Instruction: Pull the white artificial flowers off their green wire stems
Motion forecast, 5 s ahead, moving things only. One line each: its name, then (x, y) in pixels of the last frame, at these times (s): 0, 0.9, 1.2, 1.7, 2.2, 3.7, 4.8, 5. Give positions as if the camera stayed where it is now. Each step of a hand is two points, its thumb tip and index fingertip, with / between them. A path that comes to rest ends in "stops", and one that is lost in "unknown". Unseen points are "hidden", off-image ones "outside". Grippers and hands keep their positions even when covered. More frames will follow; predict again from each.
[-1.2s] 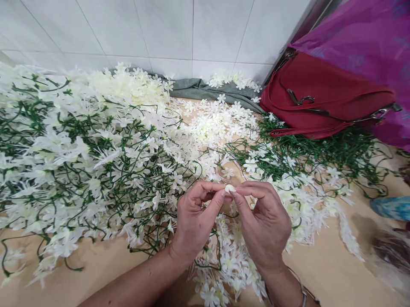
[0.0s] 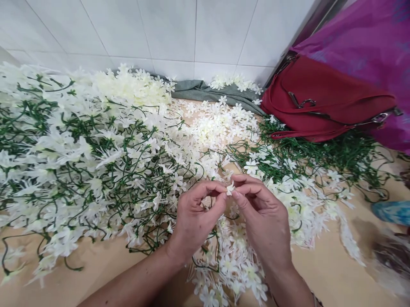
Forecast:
white artificial flower with green wire stem: (230, 189) (229, 191) (235, 195) (233, 195) (244, 191) (236, 199) (228, 198) (226, 196)
left hand: (225, 195)/(227, 194) (226, 198)/(229, 196) (226, 201)/(234, 197) (218, 193)/(225, 182) (212, 181)/(215, 162) (227, 193)/(226, 199) stops
right hand: (232, 191)/(235, 195) (233, 195)/(235, 196) (236, 197)/(241, 195) (239, 195)/(240, 200) (244, 191)/(251, 195) (237, 199)/(239, 197) (226, 198)/(232, 201) (224, 198)/(231, 201)

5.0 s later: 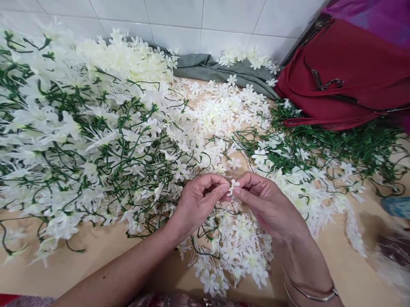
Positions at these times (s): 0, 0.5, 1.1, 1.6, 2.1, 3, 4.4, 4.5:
white artificial flower with green wire stem: (233, 187) (238, 175) hidden hidden hidden hidden hidden hidden
white artificial flower with green wire stem: hidden hidden hidden hidden (224, 203) (220, 199) (217, 189) (215, 184)
left hand: (233, 186)/(230, 191) (234, 178)/(233, 179) (208, 209)/(232, 202) (208, 202)/(220, 201) (221, 209)/(229, 204) (212, 196)/(211, 190) (214, 194)/(218, 190) (213, 191)/(213, 187)
right hand: (232, 189)/(238, 192) (267, 182)/(259, 176) (253, 179)/(254, 180) (257, 189)/(256, 198) (229, 211)/(240, 216) (252, 174)/(248, 177) (228, 187)/(232, 187) (234, 173)/(235, 179)

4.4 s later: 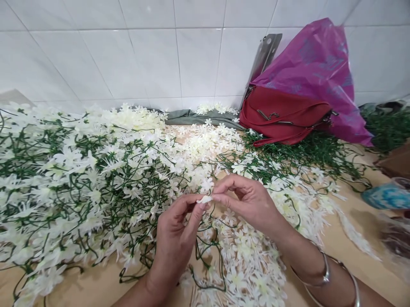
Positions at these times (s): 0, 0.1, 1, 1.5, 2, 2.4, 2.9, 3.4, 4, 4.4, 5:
white artificial flower with green wire stem: (205, 200) (204, 198) (201, 193) (206, 194) (208, 193) (207, 192) (219, 197) (216, 198) (211, 200) (208, 198) (205, 199)
left hand: (203, 205)/(207, 202) (202, 202)/(203, 201) (199, 198)/(199, 201) (202, 202)/(206, 203) (194, 197)/(199, 190) (179, 192)/(182, 188) (205, 201)/(208, 202) (204, 201)/(206, 203) (207, 203)/(208, 207) (202, 199)/(203, 205) (201, 197)/(202, 205)
right hand: (213, 195)/(216, 195) (218, 186)/(221, 191) (212, 197)/(209, 199) (207, 197)/(207, 185) (213, 190)/(214, 196) (211, 190)/(215, 194) (217, 194)/(223, 196) (215, 196)/(221, 197) (208, 201)/(215, 201) (204, 196)/(210, 199) (203, 198)/(207, 202)

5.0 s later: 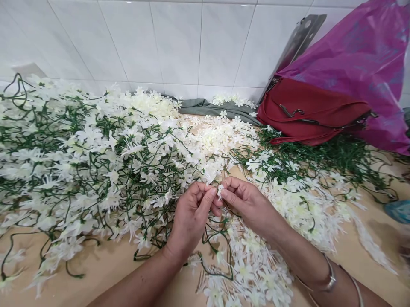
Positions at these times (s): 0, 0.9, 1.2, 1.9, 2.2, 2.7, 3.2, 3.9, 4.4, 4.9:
left hand: (216, 189)/(216, 197) (216, 187)/(220, 194) (220, 191)/(219, 199) (221, 191)/(221, 195) (221, 191)/(223, 198) (216, 199)/(220, 195) (215, 207)/(231, 202) (207, 194)/(212, 195) (209, 193)/(213, 199) (194, 190)/(195, 179)
right hand: (219, 190)/(221, 195) (227, 186)/(223, 181) (222, 191)/(225, 192) (223, 192)/(229, 192) (221, 191)/(228, 193) (248, 166)/(249, 172) (236, 182)/(238, 188) (249, 168)/(246, 169) (243, 171)/(239, 170) (241, 173)/(238, 175)

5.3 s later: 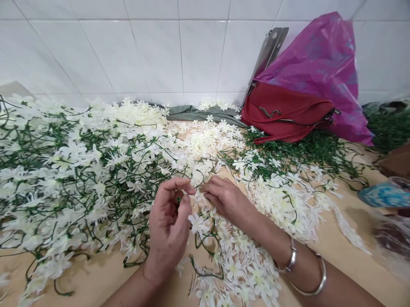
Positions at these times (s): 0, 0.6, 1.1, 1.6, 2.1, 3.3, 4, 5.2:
green wire stem with white flower: (195, 222) (202, 223) (202, 223) (205, 229) (200, 228) (200, 243) (201, 238) (208, 208)
small white artificial flower: hidden (204, 194) (214, 184) (210, 197) (201, 191) (206, 192) (205, 191) (216, 189)
left hand: (184, 194)/(188, 184) (198, 196)/(204, 193) (191, 197)/(202, 189) (204, 198)/(210, 190) (196, 189)/(197, 195) (204, 190)/(206, 199) (204, 192)/(206, 199) (204, 194)/(205, 212)
right hand: (206, 193)/(199, 195) (209, 192)/(206, 198) (216, 185)/(218, 194) (210, 196)/(209, 203) (215, 187)/(216, 183) (213, 189)/(211, 193) (211, 189)/(209, 194) (214, 191)/(226, 187)

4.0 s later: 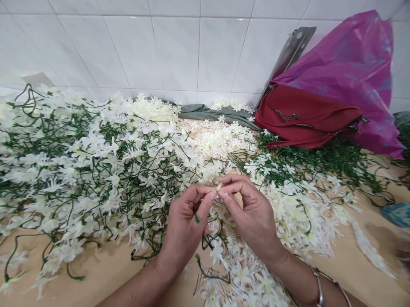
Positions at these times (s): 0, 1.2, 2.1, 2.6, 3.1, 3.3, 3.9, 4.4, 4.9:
green wire stem with white flower: (211, 239) (219, 209) (219, 208) (219, 207) (220, 208) (220, 207) (219, 207) hidden hidden
small white artificial flower: (217, 192) (230, 190) (223, 199) (225, 197) (224, 200) (224, 200) (221, 198) hidden hidden
left hand: (216, 193)/(217, 199) (216, 195)/(216, 212) (217, 199)/(216, 214) (218, 201)/(216, 214) (218, 202)/(217, 218) (218, 202)/(217, 219) (217, 199)/(218, 218) (184, 193)/(168, 170) (216, 202)/(220, 200)
right hand: (223, 190)/(221, 195) (229, 192)/(240, 190) (220, 200)/(235, 199) (223, 201)/(238, 195) (221, 202)/(238, 196) (221, 203)/(239, 196) (222, 199)/(231, 194) (237, 171)/(241, 176) (227, 184)/(222, 181)

